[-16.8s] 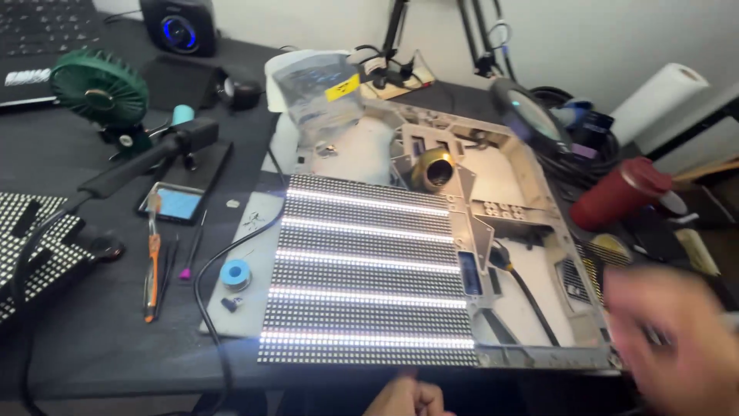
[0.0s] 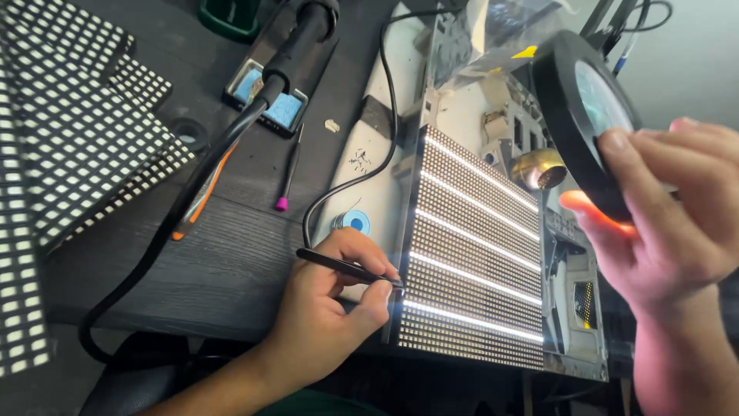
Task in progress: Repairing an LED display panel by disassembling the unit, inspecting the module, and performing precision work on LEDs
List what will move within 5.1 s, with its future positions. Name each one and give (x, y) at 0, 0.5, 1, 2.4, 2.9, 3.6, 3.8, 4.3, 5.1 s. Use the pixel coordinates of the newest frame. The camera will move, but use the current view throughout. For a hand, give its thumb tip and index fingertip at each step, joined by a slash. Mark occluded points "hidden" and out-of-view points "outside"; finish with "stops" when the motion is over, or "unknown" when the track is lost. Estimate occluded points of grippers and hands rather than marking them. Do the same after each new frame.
black tweezers: (349, 268) (348, 257) (340, 258) (329, 257) (326, 255) stops
black magnifying lamp: (590, 122) (544, 114) (513, 108) hidden hidden hidden hidden hidden hidden
left hand: (383, 287)/(378, 272) (384, 270)/(379, 259) (375, 271)/(369, 258) (351, 268)/(338, 258) (347, 262)/(337, 256) (345, 263)/(333, 255) stops

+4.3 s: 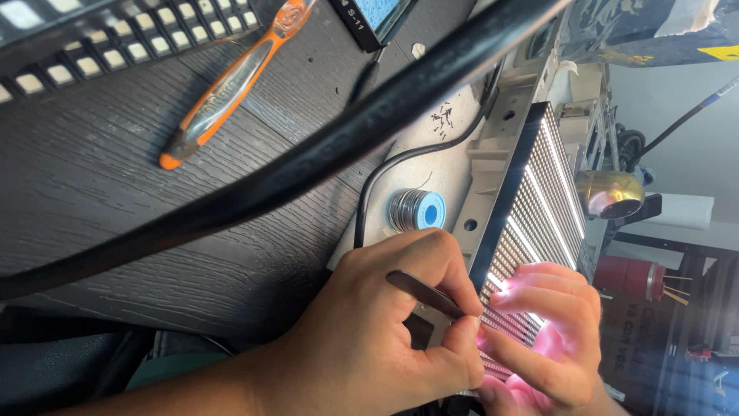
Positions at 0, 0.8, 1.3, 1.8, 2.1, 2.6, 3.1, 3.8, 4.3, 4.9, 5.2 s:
right hand: (490, 383)/(481, 332) (492, 377)/(479, 328) (489, 371)/(479, 329) (492, 372)/(479, 328) (489, 367)/(478, 327) (489, 370)/(479, 326) (490, 366)/(478, 327) (490, 373)/(478, 328) (491, 361)/(478, 325) (489, 368)/(478, 324) (489, 362)/(477, 323)

